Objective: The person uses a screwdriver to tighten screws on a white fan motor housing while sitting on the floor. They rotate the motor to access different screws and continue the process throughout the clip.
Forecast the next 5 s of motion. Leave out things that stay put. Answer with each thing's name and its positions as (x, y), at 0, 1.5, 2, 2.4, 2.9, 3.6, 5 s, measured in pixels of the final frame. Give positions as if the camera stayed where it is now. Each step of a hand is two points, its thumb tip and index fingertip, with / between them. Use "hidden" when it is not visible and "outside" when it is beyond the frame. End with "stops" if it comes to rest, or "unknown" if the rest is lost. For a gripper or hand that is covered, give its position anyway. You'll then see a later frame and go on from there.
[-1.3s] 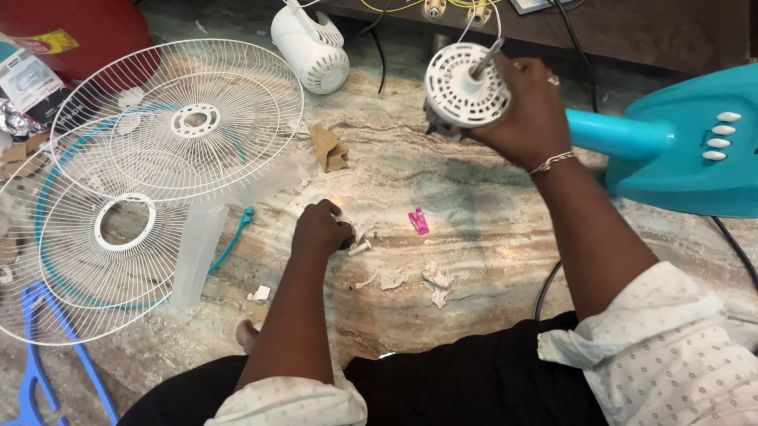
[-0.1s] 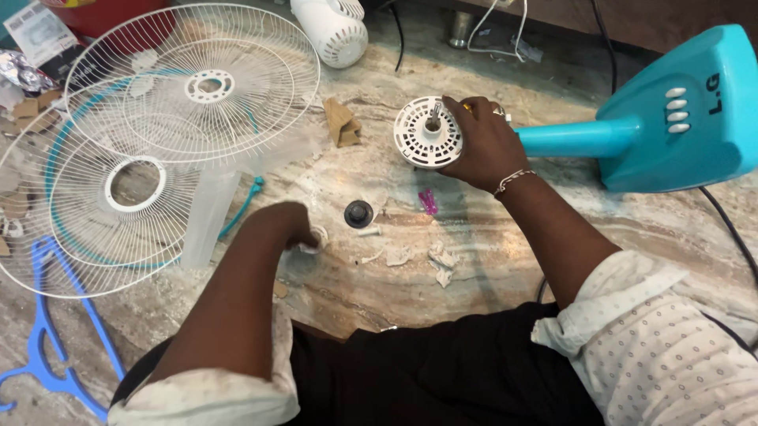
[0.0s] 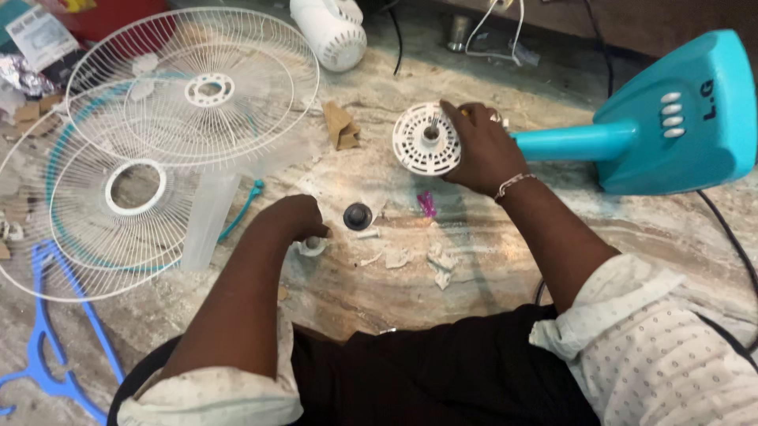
white plastic ring nut: (311, 244) (311, 245) (312, 243) (302, 208) (300, 205) stops
left hand: (325, 236)/(304, 234) (352, 206)/(335, 196) (313, 258)/(301, 221) (307, 221)/(305, 206) (340, 201)/(343, 182) (356, 224)/(356, 210) (379, 154)/(372, 149)
right hand: (438, 177)/(444, 103) (449, 171)/(442, 107) (450, 169)/(440, 103) (451, 167)/(440, 102) (449, 169)/(439, 104) stops

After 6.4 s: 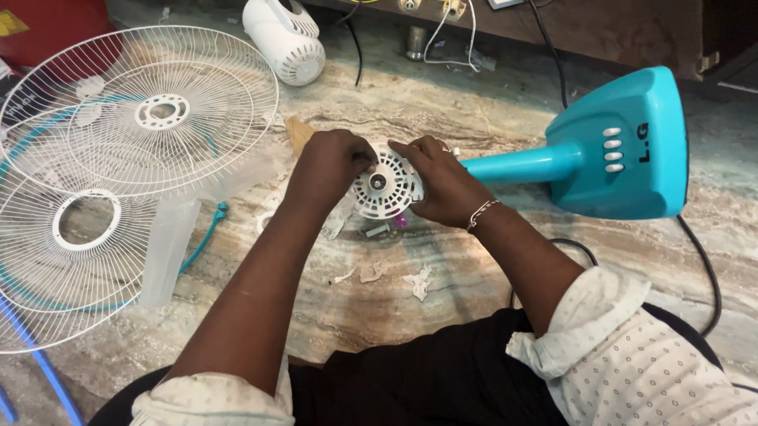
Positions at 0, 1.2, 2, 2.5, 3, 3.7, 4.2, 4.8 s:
small yellow screwdriver: hidden hidden hidden hidden hidden (406, 136) (413, 103) (392, 119)
left hand: (369, 167)/(372, 158) (368, 164)/(357, 154) (360, 169)/(359, 159) (362, 157)/(362, 145) (362, 166)/(363, 155) (368, 161)/(365, 148) stops
right hand: (409, 205)/(388, 141) (400, 207)/(383, 136) (403, 208)/(381, 136) (400, 208)/(378, 137) (401, 208)/(380, 136) (405, 150)/(391, 108) (398, 95)/(407, 62) (380, 115)/(388, 83)

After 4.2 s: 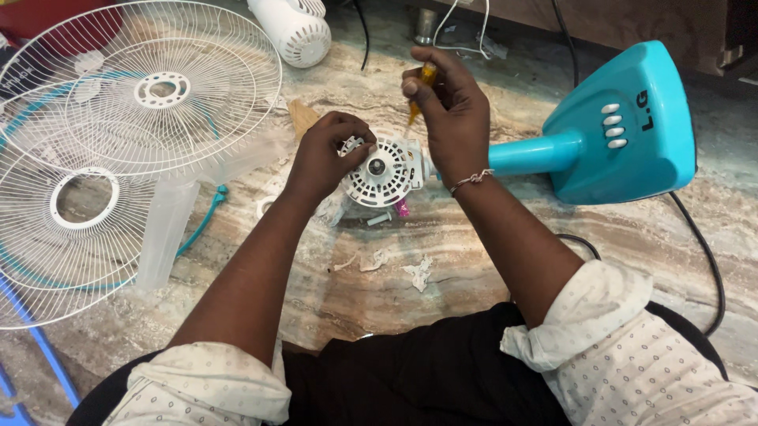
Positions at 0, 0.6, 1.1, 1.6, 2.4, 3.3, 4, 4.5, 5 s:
small yellow screwdriver: (420, 92) (399, 108) (418, 92) (399, 136) (408, 104) (383, 112) (374, 120) stops
right hand: (405, 84)/(415, 49) (386, 103)/(396, 70) (406, 94)/(409, 72) (380, 151)/(387, 120) (407, 111)/(401, 84) (381, 115)/(381, 83) (372, 130)/(370, 103) (369, 133)/(361, 106) (369, 131)/(355, 87)

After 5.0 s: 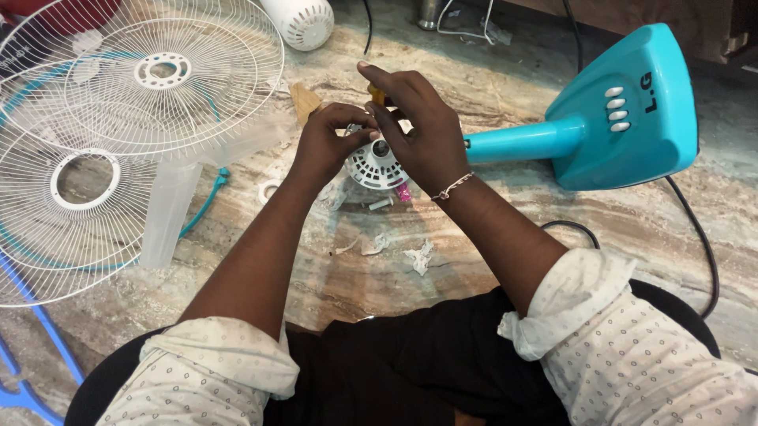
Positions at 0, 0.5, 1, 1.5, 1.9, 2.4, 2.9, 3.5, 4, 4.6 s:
small yellow screwdriver: (377, 97) (374, 109) (375, 108) (375, 108) (384, 100) (390, 103) stops
left hand: (376, 139)/(372, 125) (369, 135)/(371, 123) (369, 134)/(369, 122) (374, 135)/(372, 123) (373, 135)/(373, 110) (375, 135)/(376, 125) stops
right hand: (375, 111)/(361, 64) (369, 124)/(358, 89) (372, 121)/(356, 87) (372, 120)/(355, 76) (380, 105)/(369, 66) (385, 108)/(377, 70) (388, 108)/(382, 69) (390, 110)/(383, 77) stops

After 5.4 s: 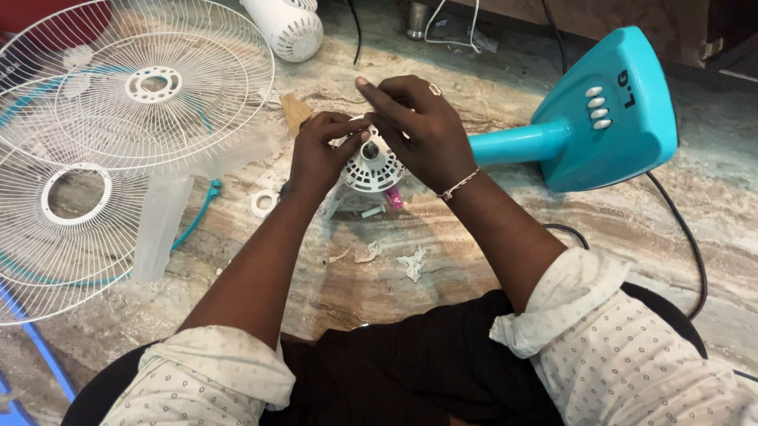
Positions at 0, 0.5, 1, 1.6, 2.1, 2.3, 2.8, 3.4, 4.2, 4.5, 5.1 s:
left hand: (366, 140)/(366, 122) (365, 141)/(366, 125) (367, 140)/(365, 126) (366, 140)/(365, 125) (365, 136)/(365, 121) (367, 137)/(367, 120) (369, 139)/(368, 126) (365, 134)/(370, 122) (365, 138)/(359, 129) (355, 143)/(348, 132) (360, 141)/(361, 132)
right hand: (370, 122)/(355, 82) (370, 121)/(346, 79) (367, 118)/(346, 75) (366, 120)/(344, 78) (364, 119)/(344, 78) (367, 117)/(347, 70) (404, 105)/(396, 102) (379, 144)/(383, 135) (379, 137)/(381, 124) (386, 140)/(379, 115) (385, 142)/(375, 117)

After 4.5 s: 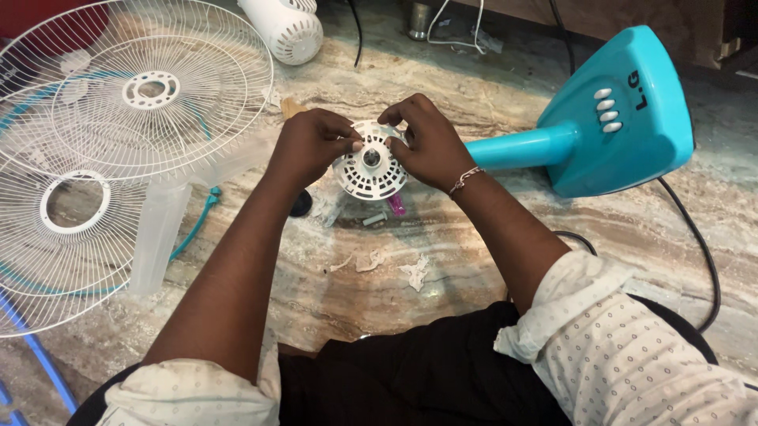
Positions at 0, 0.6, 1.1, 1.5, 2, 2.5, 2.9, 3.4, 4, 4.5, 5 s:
small yellow screwdriver: hidden hidden hidden (412, 110) (397, 92) (387, 97) (387, 100) (388, 102) (386, 105) stops
left hand: (359, 149)/(352, 137) (364, 147)/(366, 138) (371, 138)/(365, 134) (371, 137)/(364, 121) stops
right hand: (390, 145)/(384, 121) (390, 148)/(380, 122) (385, 148)/(379, 117) (415, 120)/(404, 94) (389, 87)/(399, 54) (379, 97)/(389, 71) (377, 99)/(392, 74) (375, 104)/(394, 80) (370, 108)/(391, 83) (369, 109)/(392, 84) (372, 114)/(373, 70)

